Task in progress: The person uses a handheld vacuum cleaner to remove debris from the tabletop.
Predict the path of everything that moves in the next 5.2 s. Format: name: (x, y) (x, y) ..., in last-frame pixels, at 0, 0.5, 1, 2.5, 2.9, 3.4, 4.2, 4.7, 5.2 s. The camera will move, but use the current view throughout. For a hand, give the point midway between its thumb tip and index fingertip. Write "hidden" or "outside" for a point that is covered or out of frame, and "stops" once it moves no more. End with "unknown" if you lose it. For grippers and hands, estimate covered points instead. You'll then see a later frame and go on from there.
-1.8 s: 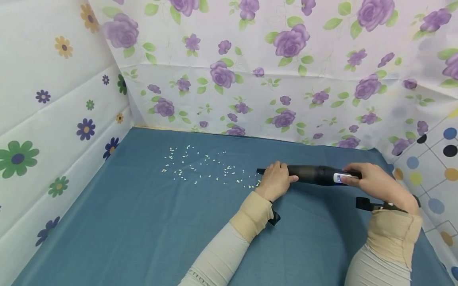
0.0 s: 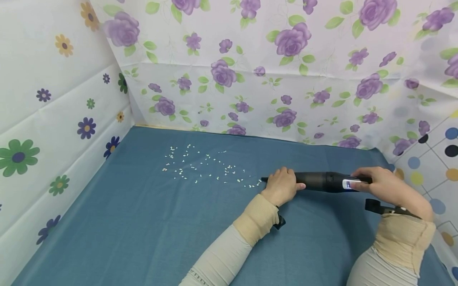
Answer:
left hand: (294, 179) (295, 180) (294, 179) (296, 183) (292, 182) (291, 183) (288, 185) stops
right hand: (343, 180) (344, 181) (343, 180) (346, 183) (341, 182) (339, 182) (337, 182) stops

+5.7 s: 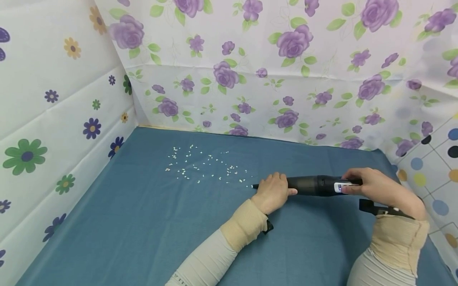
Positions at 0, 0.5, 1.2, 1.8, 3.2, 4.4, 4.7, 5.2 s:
black handheld vacuum cleaner: (311, 185) (310, 186) (304, 184) (306, 181) (303, 178) (297, 175) stops
left hand: (286, 186) (285, 186) (280, 185) (281, 182) (280, 176) (274, 173) stops
right hand: (334, 185) (334, 184) (326, 183) (328, 180) (325, 179) (319, 178) stops

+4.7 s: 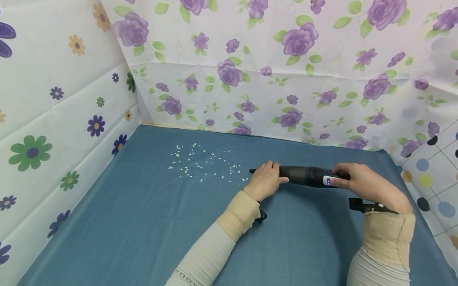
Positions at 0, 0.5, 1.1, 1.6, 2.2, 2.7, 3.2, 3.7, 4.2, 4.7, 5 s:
black handheld vacuum cleaner: (302, 176) (303, 175) (313, 177) (332, 187) (336, 193) (327, 190) (307, 183) (302, 182) (301, 182) stops
left hand: (279, 173) (279, 173) (288, 175) (302, 186) (306, 194) (298, 188) (283, 182) (279, 180) (278, 180) stops
right hand: (324, 178) (325, 177) (336, 178) (357, 188) (362, 193) (350, 189) (330, 183) (324, 183) (323, 182) stops

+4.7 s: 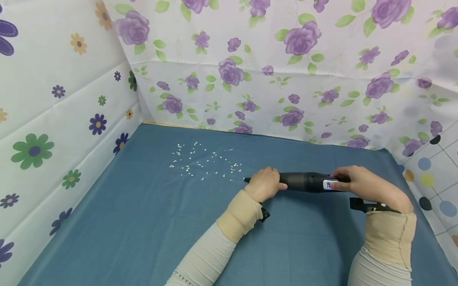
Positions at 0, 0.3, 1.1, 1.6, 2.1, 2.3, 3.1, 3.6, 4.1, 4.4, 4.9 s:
black handheld vacuum cleaner: (300, 182) (299, 180) (298, 178) (291, 175) (288, 174) (287, 174) (291, 172) (291, 170) (285, 169) stops
left hand: (277, 180) (276, 179) (275, 176) (270, 172) (267, 173) (266, 172) (269, 171) (269, 168) (265, 166) (265, 166) (263, 170)
right hand: (322, 182) (321, 181) (319, 179) (312, 178) (309, 176) (308, 176) (312, 175) (312, 174) (306, 173) stops

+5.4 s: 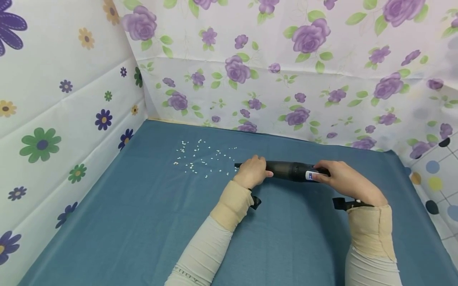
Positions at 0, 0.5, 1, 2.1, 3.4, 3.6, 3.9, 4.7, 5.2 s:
black handheld vacuum cleaner: (285, 170) (292, 172) (287, 172) (289, 169) (287, 170) (290, 171) (287, 170) (291, 177) (288, 178)
left hand: (265, 168) (270, 171) (267, 170) (268, 169) (268, 170) (270, 171) (268, 171) (272, 178) (269, 179)

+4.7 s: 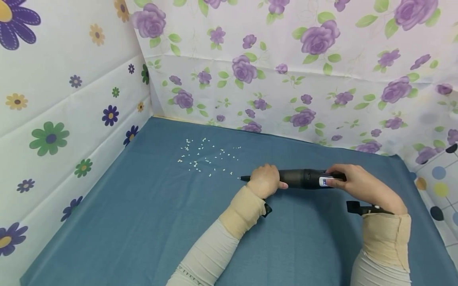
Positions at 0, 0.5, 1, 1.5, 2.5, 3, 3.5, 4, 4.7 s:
black handheld vacuum cleaner: (296, 179) (292, 179) (289, 177) (284, 176) (286, 173) (288, 168) (284, 167) (280, 166) (280, 164)
left hand: (276, 179) (273, 180) (270, 178) (266, 176) (268, 171) (269, 165) (265, 163) (263, 161) (263, 160)
right hand: (319, 178) (315, 178) (311, 177) (308, 176) (309, 175) (308, 173) (304, 173) (301, 172) (301, 170)

